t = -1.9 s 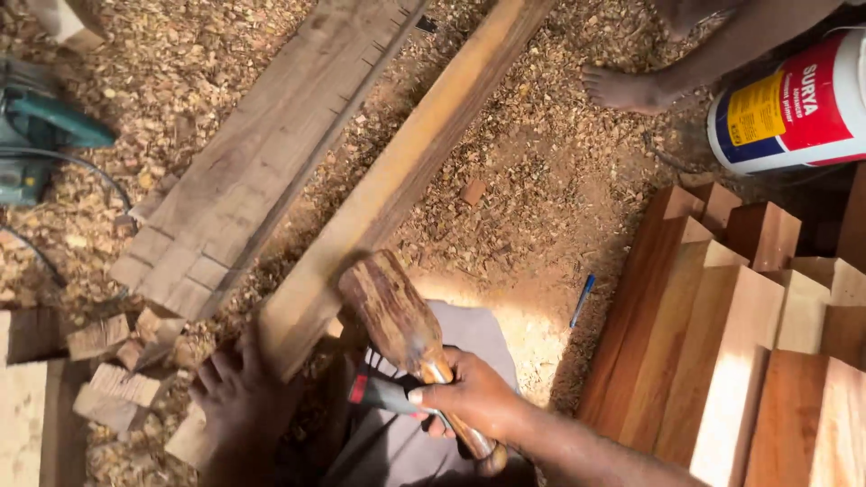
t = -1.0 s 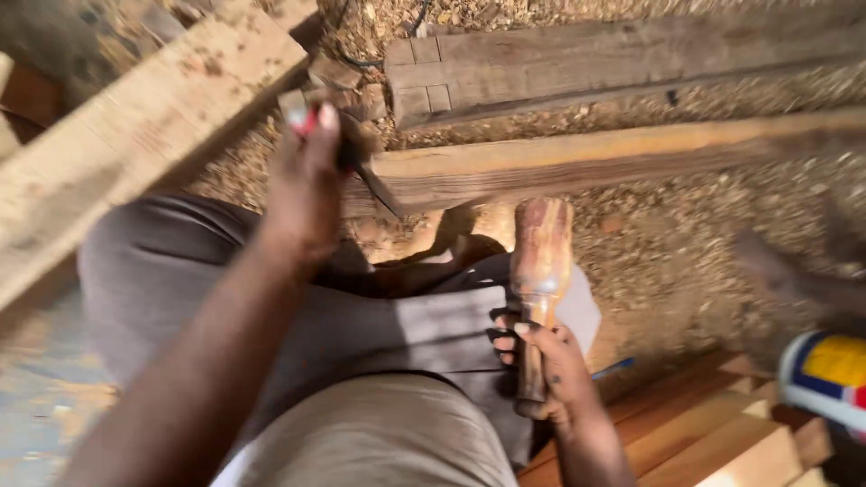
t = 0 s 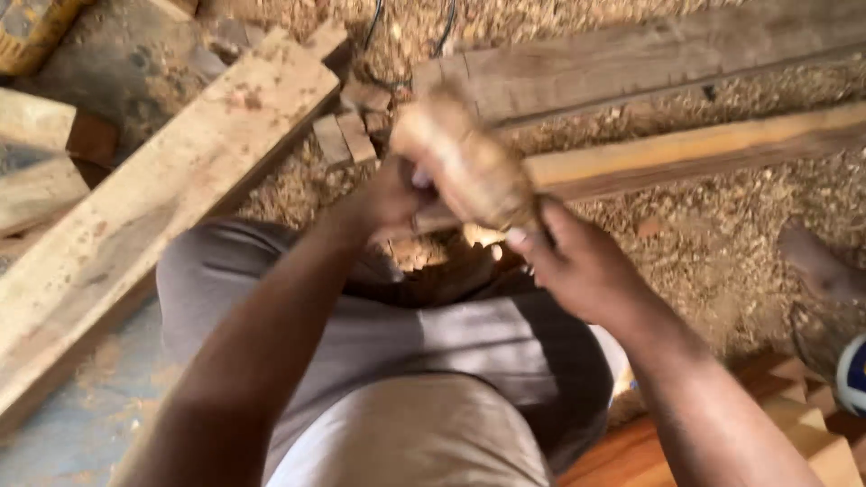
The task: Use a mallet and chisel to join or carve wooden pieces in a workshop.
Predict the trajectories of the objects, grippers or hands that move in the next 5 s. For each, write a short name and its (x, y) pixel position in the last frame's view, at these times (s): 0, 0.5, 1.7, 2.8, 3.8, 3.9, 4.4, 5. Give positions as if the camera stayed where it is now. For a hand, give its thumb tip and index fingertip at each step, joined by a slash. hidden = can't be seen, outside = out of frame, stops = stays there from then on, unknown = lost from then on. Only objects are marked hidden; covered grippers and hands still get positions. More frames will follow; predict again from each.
wooden mallet: (471, 173) (659, 183) (590, 207) (387, 147) (367, 191) (378, 186) (278, 165) (323, 197)
chisel with red and grey handle: (421, 180) (418, 191) (406, 174) (330, 196) (307, 207) (305, 209) (317, 216) hidden
left hand: (437, 185)/(440, 167) (444, 201)/(435, 192) (439, 186)/(424, 178) (359, 197)/(343, 184) (365, 203)/(361, 183) (343, 186)/(338, 173) (357, 204)/(347, 186) (328, 200)/(337, 187)
right hand: (499, 240)/(504, 209) (534, 284)/(555, 235) (613, 304)/(562, 281) (421, 246)/(427, 154) (378, 246)/(405, 169) (392, 240)/(409, 168) (332, 265)/(334, 147) (378, 279)/(374, 169)

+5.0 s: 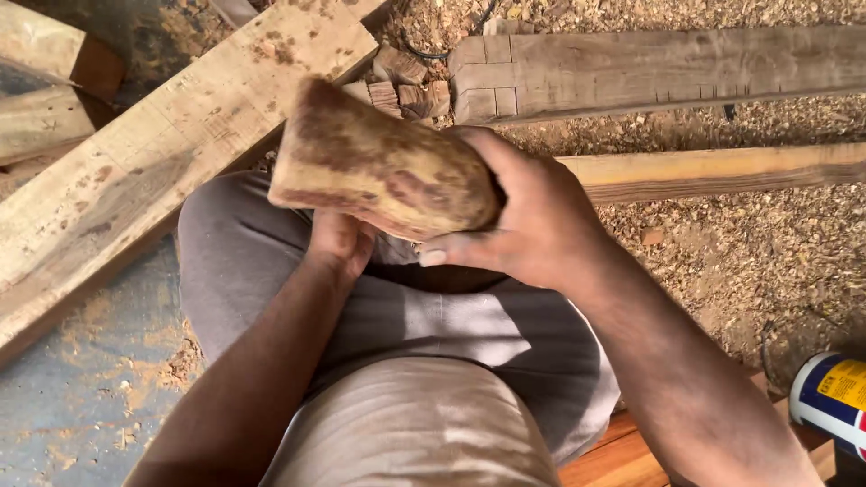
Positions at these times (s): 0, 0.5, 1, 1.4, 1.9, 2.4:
wooden mallet: (390, 168) (390, 191) (570, 268) (618, 292) (498, 223) (621, 210)
chisel with red and grey handle: hidden hidden (340, 193) (431, 195) (433, 186) (435, 178)
left hand: (361, 175)/(368, 163) (393, 203)/(393, 182) (365, 180)/(357, 170) (466, 203)/(457, 185) (477, 211)/(480, 201) (464, 191)/(468, 173)
right hand: (435, 260)/(445, 145) (421, 255)/(433, 149) (585, 316)/(579, 265) (632, 308)/(603, 305) (505, 285)/(542, 218) (605, 336)/(637, 221)

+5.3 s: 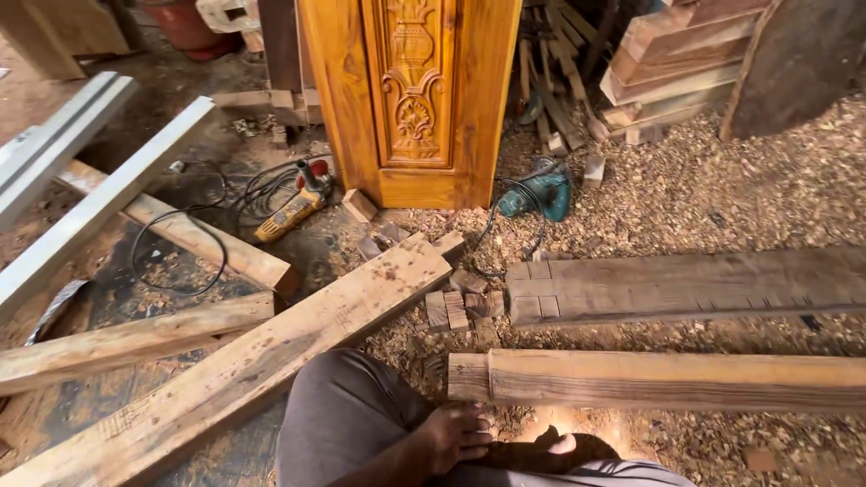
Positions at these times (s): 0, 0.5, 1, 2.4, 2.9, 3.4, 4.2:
thick pale spotted beam: (237, 376) (237, 376) (237, 376) (237, 376) (176, 376) (110, 409) (178, 385)
left hand: (467, 407)/(480, 410) (459, 407)/(468, 404) (313, 408)/(314, 390) (51, 486)/outside outside outside outside

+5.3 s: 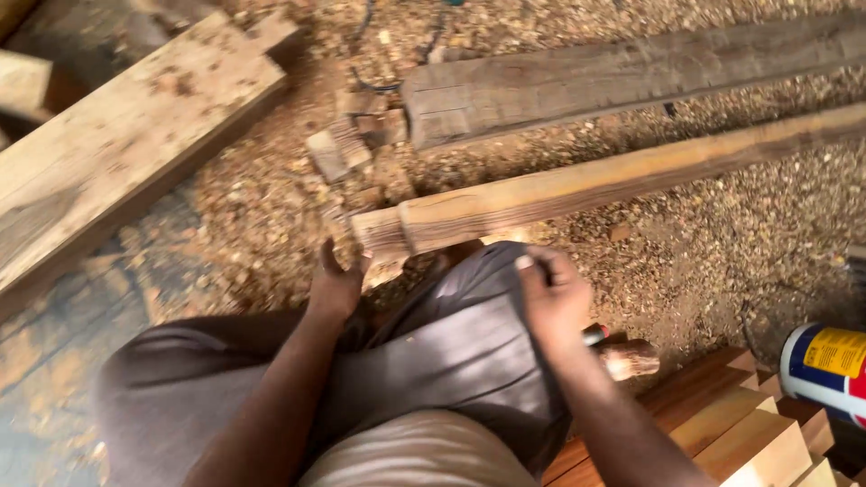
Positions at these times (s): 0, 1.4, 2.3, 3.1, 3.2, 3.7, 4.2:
long brown plank with orange edge: (602, 180) (661, 197) (691, 192) (622, 181) (629, 173) (649, 140) (643, 158)
left hand: (364, 251)/(326, 239) (338, 245)/(330, 249) (369, 214)/(357, 221) (344, 224)/(319, 241) (344, 217)/(336, 244) (368, 161)/(322, 121) (366, 200)/(366, 182)
right hand: (527, 259)/(534, 248) (548, 269)/(551, 261) (545, 269)/(551, 259) (524, 266)/(528, 256) (520, 267)/(525, 257) (524, 263)/(530, 255) (525, 261)/(529, 252)

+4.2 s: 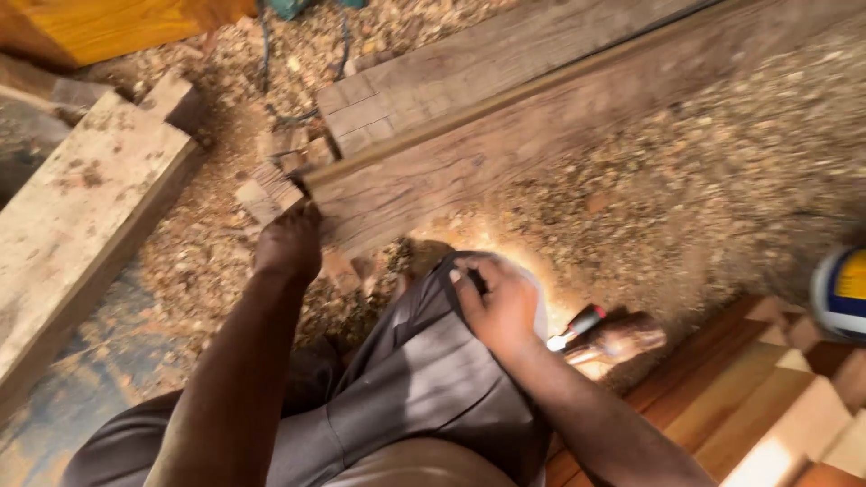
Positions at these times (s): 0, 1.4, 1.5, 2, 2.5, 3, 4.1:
long brown plank with orange edge: (555, 135) (614, 149) (614, 149) (614, 149) (614, 149) (614, 149) (536, 166)
left hand: (307, 236)/(306, 215) (306, 340)/(270, 305) (310, 358)/(283, 326) (385, 387)/(370, 348) (432, 350)/(429, 306) (423, 334)/(409, 285) (264, 228)/(225, 221)
right hand: (459, 274)/(464, 262) (462, 272)/(465, 257) (458, 272)/(462, 256) (452, 308)/(453, 283) (440, 265)/(437, 259) (486, 282)/(474, 269) (442, 299)/(442, 286)

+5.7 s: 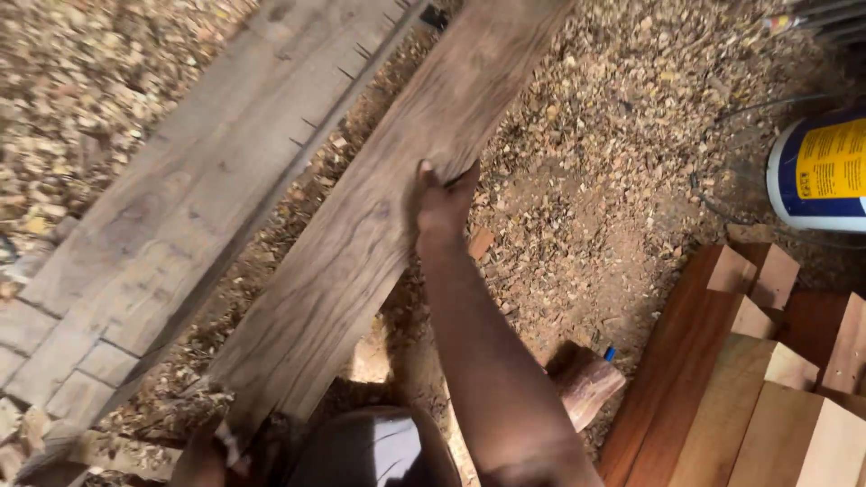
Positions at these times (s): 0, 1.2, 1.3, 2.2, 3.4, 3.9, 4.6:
long brown plank with orange edge: (386, 203) (355, 226) stops
wide grey plank with saw cuts: (203, 183) (169, 236) (158, 242) (206, 197) (235, 188) (215, 200) (219, 191)
small ridged wooden offcut block: (52, 424) (52, 424) (52, 424) (65, 485) hidden outside outside
right hand: (420, 164)/(469, 155) (266, 478)/(270, 421) (266, 479)/(274, 420) (172, 360)/(191, 352) (194, 330)/(226, 310) (235, 283)/(228, 290) (223, 295)/(228, 293)

